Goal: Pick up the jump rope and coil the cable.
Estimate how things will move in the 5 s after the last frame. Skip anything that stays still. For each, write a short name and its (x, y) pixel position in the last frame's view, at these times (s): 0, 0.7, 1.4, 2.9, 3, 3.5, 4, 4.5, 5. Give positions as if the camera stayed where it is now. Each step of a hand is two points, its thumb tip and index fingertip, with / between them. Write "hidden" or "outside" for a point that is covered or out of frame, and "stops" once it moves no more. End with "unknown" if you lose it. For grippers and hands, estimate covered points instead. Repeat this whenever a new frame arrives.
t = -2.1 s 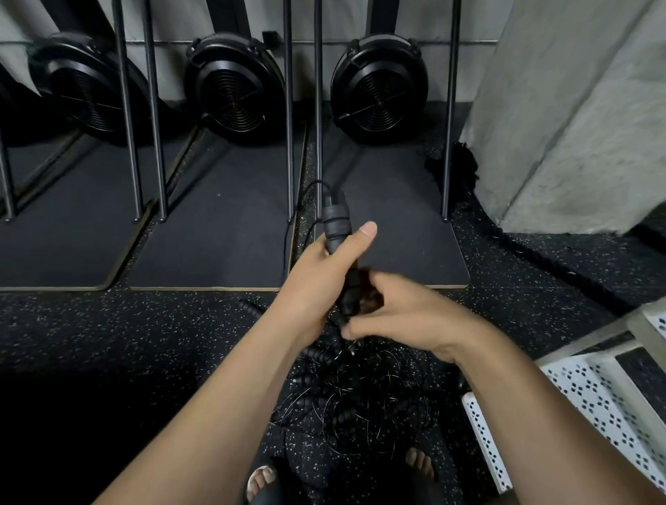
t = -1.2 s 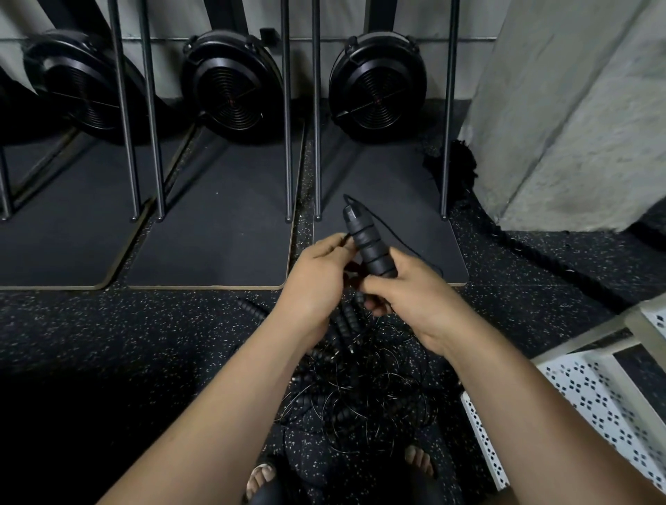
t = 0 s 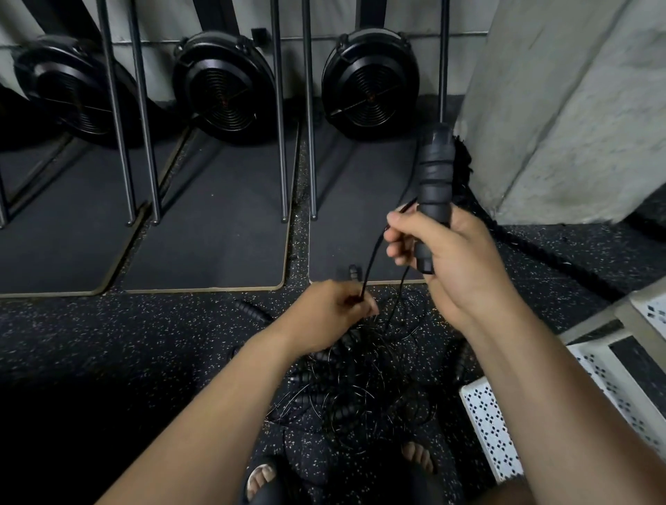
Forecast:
black jump rope with foam handles: (434, 208) (375, 258) (411, 226) (401, 234) (408, 227) (401, 232) (420, 221) (429, 216) (405, 230)
left hand: (366, 305)/(374, 313) (348, 257)/(339, 267) (363, 293)/(373, 293) (370, 295)/(371, 289) (379, 293)/(375, 293) (367, 277)/(368, 281) (373, 263)/(363, 268) (369, 290)/(361, 289) (373, 277)/(365, 268)
right hand: (393, 220)/(395, 220) (357, 287)/(357, 282) (377, 239)/(382, 241) (368, 249)/(376, 251) (371, 240)/(378, 244) (368, 243)/(372, 240) (382, 225)/(388, 228) (387, 219)/(393, 224) (373, 238)/(379, 241)

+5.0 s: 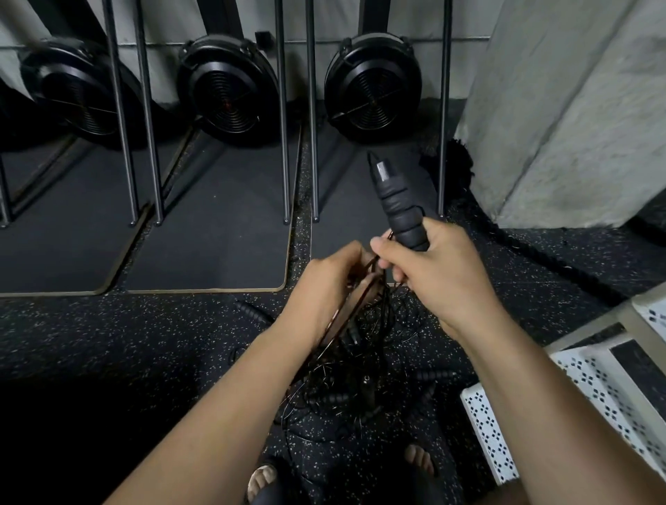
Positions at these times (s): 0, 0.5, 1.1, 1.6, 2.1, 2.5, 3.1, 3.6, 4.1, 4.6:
black jump rope with foam handles: (409, 232) (425, 216) (468, 199) (454, 202) (408, 234) (449, 200) (433, 208) (461, 197) (418, 222) (414, 224)
left hand: (377, 278)/(369, 269) (391, 295)/(377, 287) (350, 320)/(369, 310) (389, 294)/(389, 292) (376, 269)/(374, 271) (396, 299)/(371, 285) (391, 277)/(393, 271) (369, 257)/(382, 251) (370, 259)/(380, 249) (366, 255)/(358, 243)
right hand: (378, 240)/(384, 244) (386, 226)/(393, 228) (424, 196)/(424, 203) (410, 202)/(413, 205) (382, 250)/(387, 253) (401, 211)/(408, 215) (395, 216)/(399, 220) (417, 198)/(419, 204) (385, 230)/(393, 233) (382, 235)/(388, 239)

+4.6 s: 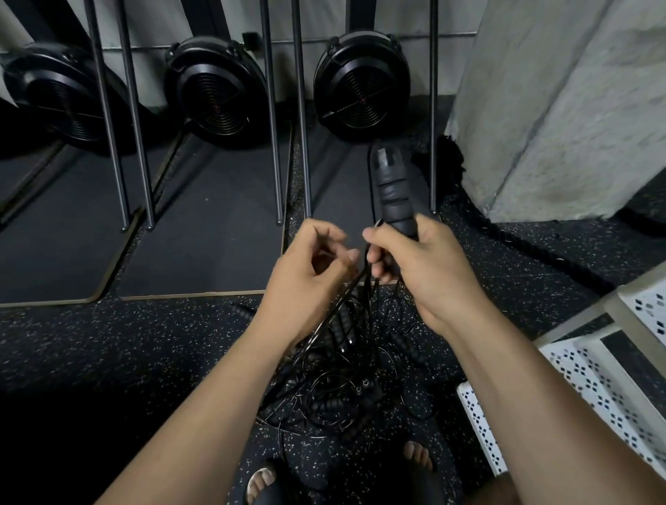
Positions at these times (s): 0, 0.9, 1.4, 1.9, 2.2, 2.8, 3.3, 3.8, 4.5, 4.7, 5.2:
black jump rope with foam handles: (400, 222) (486, 175) (472, 180) (392, 226) (396, 231) (436, 192) (451, 174) (451, 177) (391, 240) (386, 246) (390, 233)
left hand: (353, 254)/(344, 243) (343, 304)/(353, 305) (343, 294)/(357, 299) (360, 289)/(360, 302) (352, 284)/(345, 301) (333, 305)/(329, 320) (344, 293)/(336, 292) (380, 336)/(391, 329) (372, 301)/(371, 302) (364, 294)/(370, 291) (376, 314)/(351, 298)
right hand: (368, 234)/(374, 238) (436, 177)/(441, 181) (424, 182)/(432, 187) (363, 245)/(361, 242) (371, 245)/(373, 247) (394, 199)/(401, 200) (399, 185)/(407, 189) (400, 184)/(407, 188) (364, 258)/(366, 258) (371, 268)/(372, 270) (362, 253)/(367, 254)

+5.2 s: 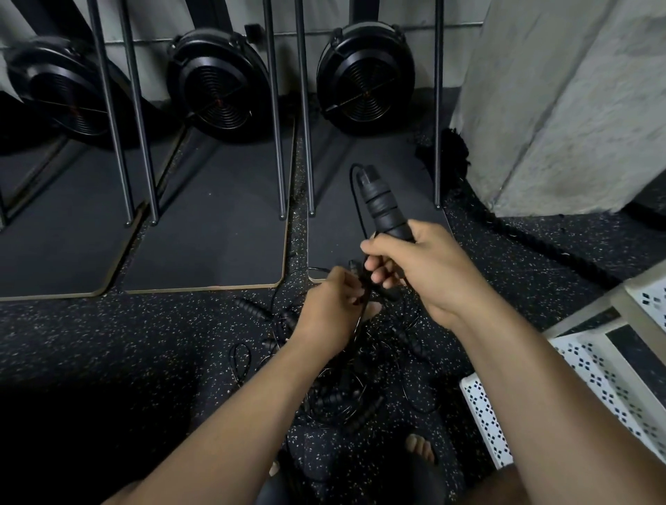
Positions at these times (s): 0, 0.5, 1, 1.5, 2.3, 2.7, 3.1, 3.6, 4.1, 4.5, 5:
black jump rope with foam handles: (393, 226) (411, 212) (408, 211) (417, 207) (430, 202) (433, 197) (424, 202) (433, 203) (350, 237) (334, 236) (330, 243)
left hand: (379, 307)/(354, 291) (363, 298)/(368, 296) (385, 315)/(396, 283) (381, 292)/(371, 288) (368, 305)/(374, 296) (365, 289)/(378, 286) (382, 313)/(397, 303) (375, 308)/(353, 284) (328, 220)/(330, 228) (315, 209)/(320, 217) (279, 188)/(289, 203)
right hand: (365, 246)/(370, 246) (377, 231)/(382, 230) (373, 227)/(380, 229) (384, 223)/(390, 226) (396, 213)/(401, 216) (397, 210)/(403, 211) (392, 217)/(396, 216) (398, 203)/(403, 209) (373, 212)/(363, 227) (347, 214)/(337, 228) (311, 291)/(313, 253)

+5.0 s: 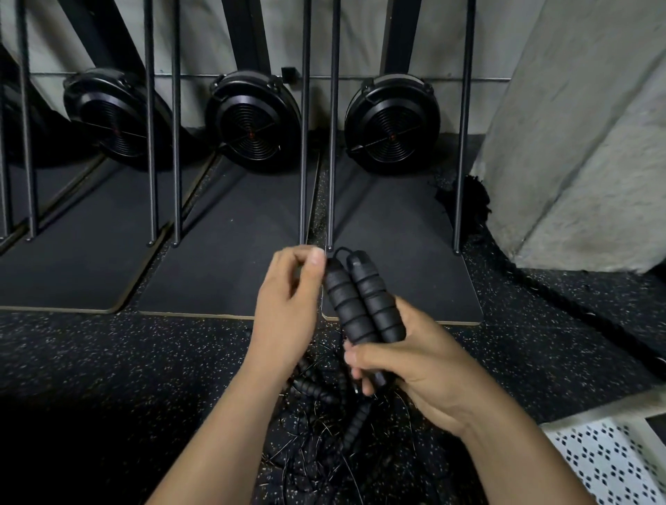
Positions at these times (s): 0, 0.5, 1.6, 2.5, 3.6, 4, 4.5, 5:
black jump rope with foam handles: (365, 310) (410, 275) (391, 330) (365, 402) (369, 439) (408, 288) (389, 364) (379, 348)
left hand: (319, 251)/(325, 263) (368, 289)/(389, 316) (366, 301)/(368, 334) (375, 296)/(381, 295) (389, 316)/(392, 301) (363, 283)/(380, 293) (385, 321)/(382, 290) (374, 297)/(388, 312)
right hand: (344, 362)/(347, 318) (375, 312)/(392, 272) (401, 414)/(382, 381) (402, 461)/(369, 419) (415, 483)/(372, 433) (393, 329)/(391, 297) (391, 410)/(391, 369) (407, 410)/(370, 357)

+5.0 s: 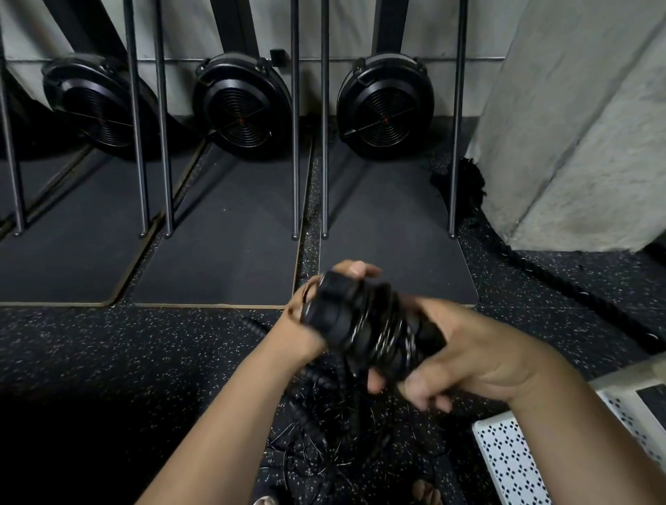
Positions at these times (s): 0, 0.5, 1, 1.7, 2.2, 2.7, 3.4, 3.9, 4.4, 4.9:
black jump rope with foam handles: (373, 327) (413, 278) (359, 415) (417, 269) (374, 372) (363, 302) (374, 290) (415, 263) (422, 255) (426, 245)
left hand: (367, 277)/(381, 292) (379, 301)/(373, 263) (392, 325)/(390, 294) (389, 309)/(378, 266) (386, 336)/(385, 301) (370, 290)/(391, 297) (370, 313)/(387, 312) (379, 307)/(392, 313) (385, 300)/(402, 291) (376, 293)/(382, 258)
right hand: (401, 387)/(364, 336) (399, 316)/(425, 293) (401, 454)/(362, 393) (404, 285)/(422, 283) (378, 416)/(368, 368) (387, 316)/(359, 321) (384, 346)/(382, 290) (398, 281)/(408, 261) (401, 269)/(419, 255) (404, 258)/(429, 247)

